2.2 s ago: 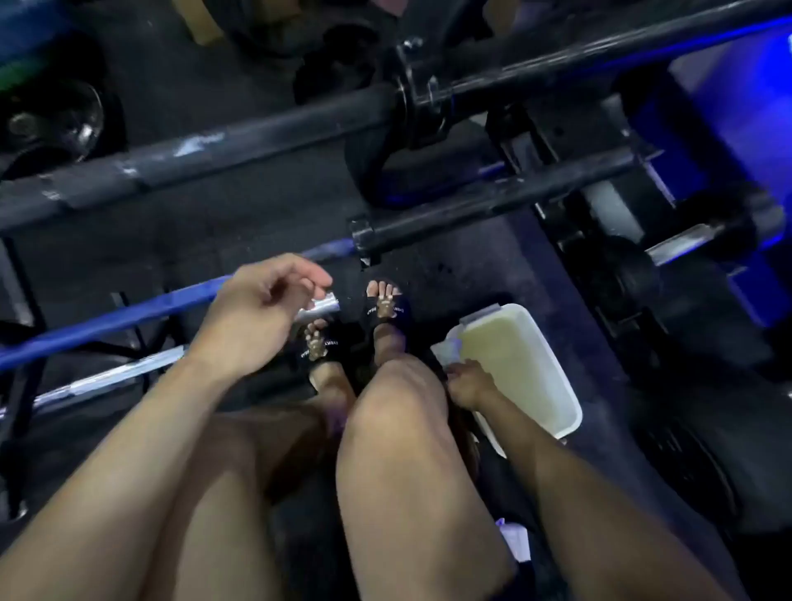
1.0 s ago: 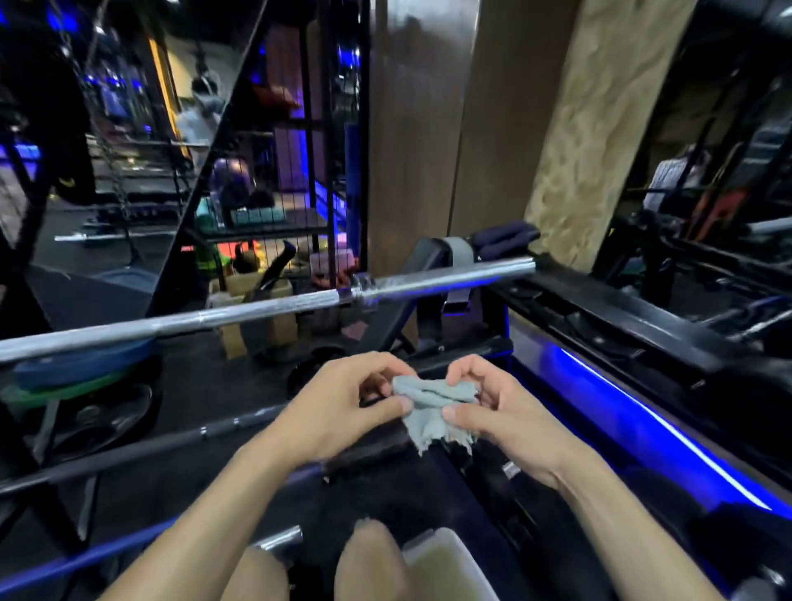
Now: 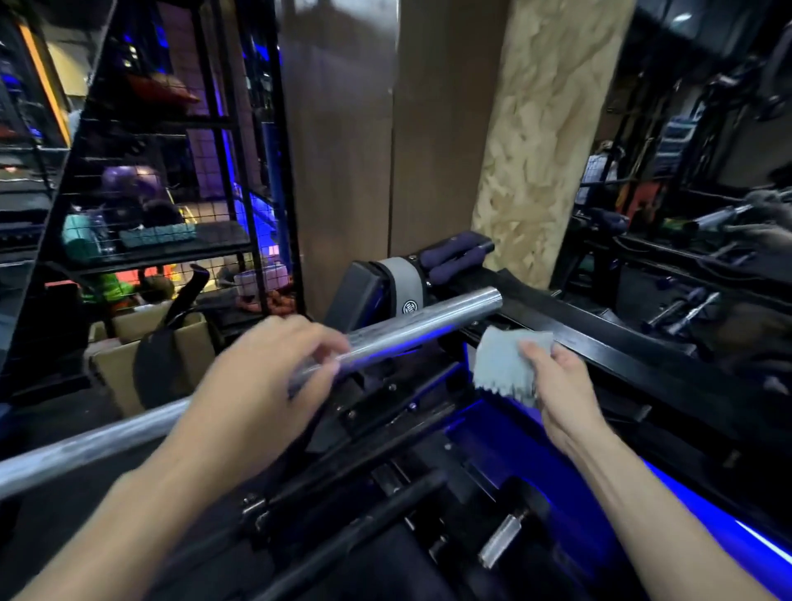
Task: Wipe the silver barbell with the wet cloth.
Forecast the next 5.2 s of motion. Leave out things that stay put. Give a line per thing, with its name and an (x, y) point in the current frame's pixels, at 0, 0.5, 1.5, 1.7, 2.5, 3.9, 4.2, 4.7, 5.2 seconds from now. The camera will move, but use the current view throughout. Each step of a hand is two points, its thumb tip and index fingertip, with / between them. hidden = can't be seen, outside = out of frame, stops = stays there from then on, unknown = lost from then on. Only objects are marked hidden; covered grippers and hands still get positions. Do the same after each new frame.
light blue-grey cloth: (507, 362) (513, 273) (436, 351) (442, 354) (457, 350) (304, 306) (221, 327) (230, 346) (222, 356)
left hand: (334, 366)/(344, 354) (293, 332)/(300, 326) (430, 330)/(448, 353) (430, 339)/(448, 360) (427, 374)/(453, 372) (193, 352)/(204, 345) (213, 387)/(212, 387) (239, 395)/(221, 394) (237, 394)/(220, 400)
right hand: (519, 348)/(511, 345) (518, 252)/(517, 267) (478, 344)/(404, 382) (456, 356)/(432, 344) (465, 338)/(428, 336) (307, 305)/(307, 298) (229, 324)/(219, 317) (241, 342)/(236, 343) (231, 345)/(222, 348)

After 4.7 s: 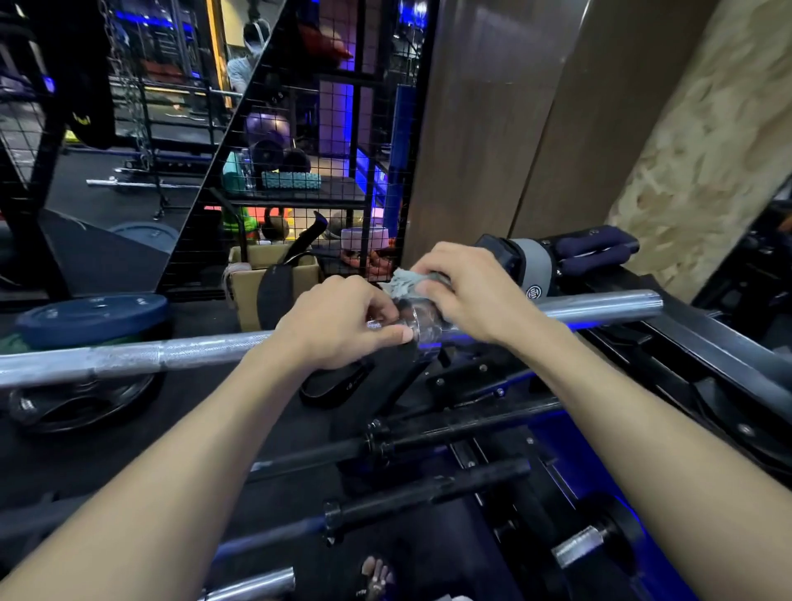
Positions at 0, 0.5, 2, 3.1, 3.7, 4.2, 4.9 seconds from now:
light blue-grey cloth: (411, 286) (408, 293) (465, 279) (426, 280) (394, 302) (462, 298) (410, 308)
left hand: (416, 331)/(396, 326) (415, 329)/(396, 331) (415, 325)/(403, 302) (418, 318)/(395, 326) (402, 324)/(369, 331) (415, 312)/(406, 302) (400, 313)/(412, 293)
right hand: (422, 284)/(416, 284) (418, 285)/(408, 285) (480, 283)/(470, 270) (446, 276)/(429, 262) (425, 304)/(408, 282) (490, 300)/(483, 277) (439, 303)/(426, 296)

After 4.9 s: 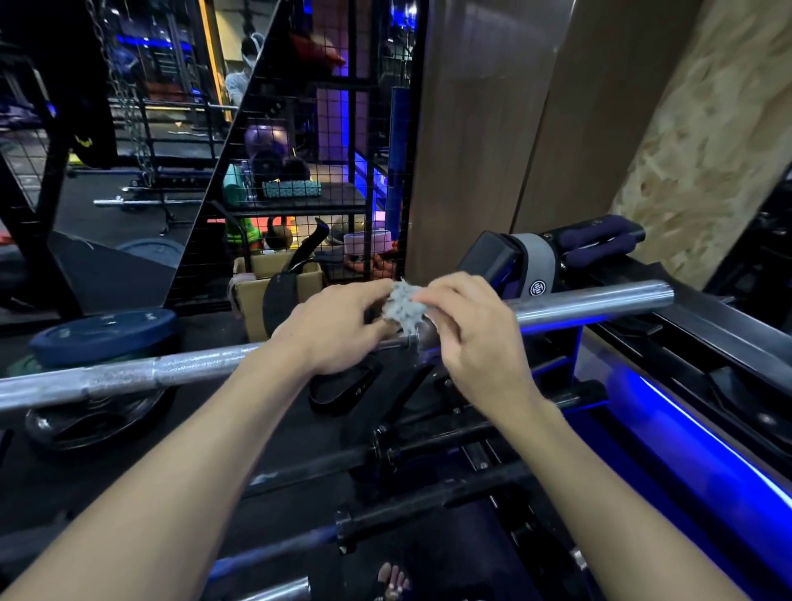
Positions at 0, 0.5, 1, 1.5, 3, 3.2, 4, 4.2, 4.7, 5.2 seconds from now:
light blue-grey cloth: (406, 310) (426, 316) (407, 366) (415, 356) (406, 333) (443, 351) (399, 318) (411, 357) (413, 306) (408, 317)
left hand: (397, 316)/(409, 294) (398, 307)/(409, 304) (399, 302)/(388, 338) (399, 301)/(378, 333) (401, 305)/(412, 298) (397, 302)/(408, 294) (383, 313)/(391, 332) (397, 304)/(412, 304) (395, 312)/(411, 298) (385, 312)/(391, 328)
right hand: (435, 304)/(422, 297) (459, 312)/(443, 297) (435, 374)/(418, 362) (446, 362)/(431, 350) (436, 330)/(417, 326) (471, 345)/(453, 337) (429, 305)/(409, 291) (446, 365)/(421, 346) (443, 302)/(422, 286) (435, 310)/(417, 300)

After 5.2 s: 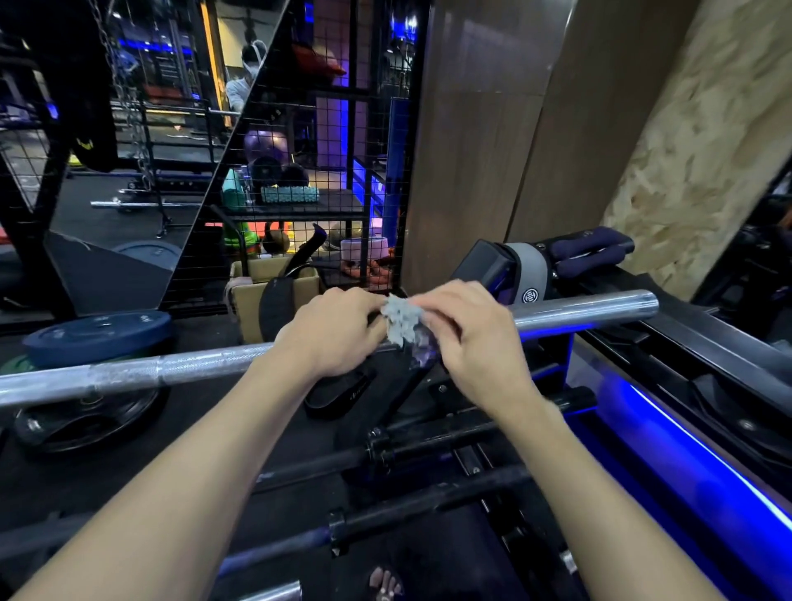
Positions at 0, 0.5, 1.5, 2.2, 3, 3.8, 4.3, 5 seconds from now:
light blue-grey cloth: (403, 321) (395, 316) (405, 341) (401, 328) (435, 350) (403, 334) (431, 335) (404, 326)
left hand: (382, 316)/(387, 331) (375, 315)/(365, 336) (389, 312)/(413, 299) (387, 308)/(413, 298) (387, 307)/(412, 296) (381, 311)/(403, 322) (385, 311)/(413, 310) (383, 313)/(405, 319)
right hand: (430, 314)/(413, 304) (422, 304)/(403, 300) (438, 350)/(421, 333) (433, 327)/(414, 318) (463, 342)/(446, 328) (425, 341)/(413, 332) (453, 333)/(443, 324) (416, 333)/(419, 337)

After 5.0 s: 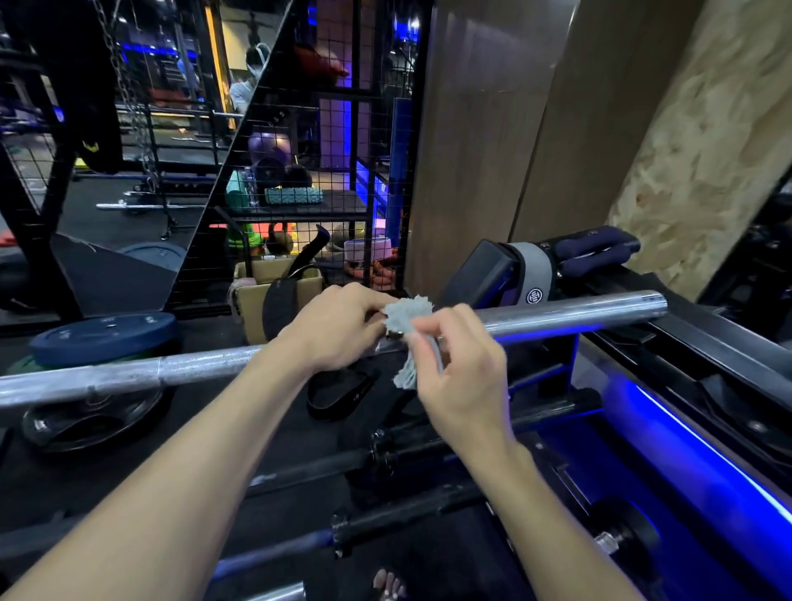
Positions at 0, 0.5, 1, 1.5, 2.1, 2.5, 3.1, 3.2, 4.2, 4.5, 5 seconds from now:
light blue-grey cloth: (407, 326) (374, 307) (342, 315) (376, 316) (398, 284) (362, 314) (485, 382) (501, 374) (439, 312) (430, 302) (445, 310)
left hand: (386, 312)/(408, 319) (332, 271)/(365, 253) (295, 267)/(334, 252) (303, 264)/(340, 252) (330, 303)/(359, 286) (334, 322)/(353, 302) (332, 324)/(369, 314) (354, 316)/(375, 309) (421, 310)/(404, 305) (418, 311)/(405, 294) (410, 310)/(403, 295)
right hand: (419, 332)/(422, 336) (389, 302)/(387, 298) (361, 313)/(356, 313) (388, 305)/(386, 305) (416, 270)/(414, 271) (390, 318)/(380, 299) (500, 381)/(488, 367) (507, 368)/(494, 360) (441, 293)/(460, 310) (431, 298)/(446, 315) (452, 293)/(468, 310)

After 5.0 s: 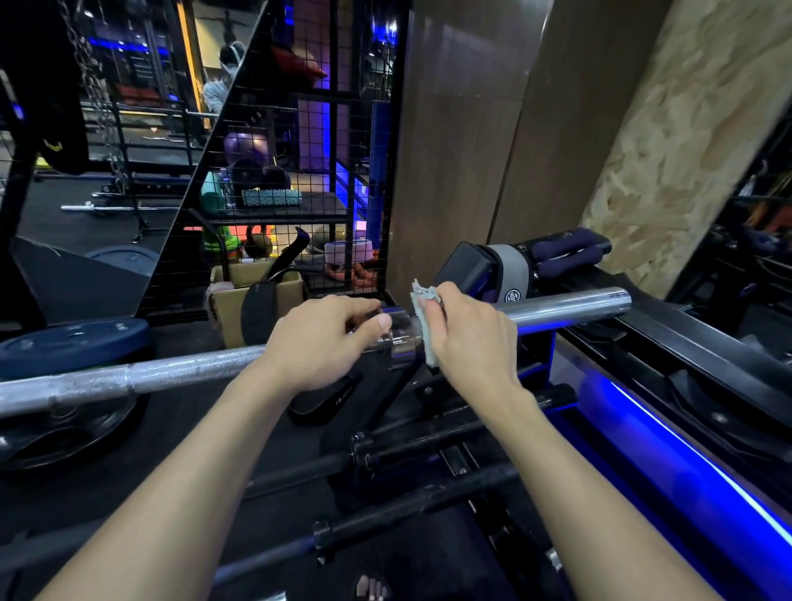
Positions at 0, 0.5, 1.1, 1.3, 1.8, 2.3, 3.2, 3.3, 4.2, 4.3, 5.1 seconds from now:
light blue-grey cloth: (424, 313) (394, 307) (400, 324) (401, 313) (448, 299) (394, 317) (425, 310) (399, 293) (390, 344) (397, 375) (424, 316)
left hand: (389, 314)/(383, 299) (381, 323)/(385, 321) (381, 321)/(385, 305) (383, 322)/(384, 308) (382, 322)/(385, 304) (379, 322)/(383, 310) (381, 320)/(384, 300) (382, 324)/(378, 317) (372, 329)/(383, 325) (379, 322)/(384, 315) (379, 325)/(370, 335)
right hand: (431, 296)/(446, 313) (405, 301)/(401, 303) (410, 332)/(411, 333) (409, 310)/(414, 313) (450, 285)/(453, 293) (398, 321)/(404, 319) (440, 306)/(422, 299) (421, 293)/(399, 279) (411, 353)/(406, 337) (417, 385)/(409, 368) (431, 314)/(430, 313)

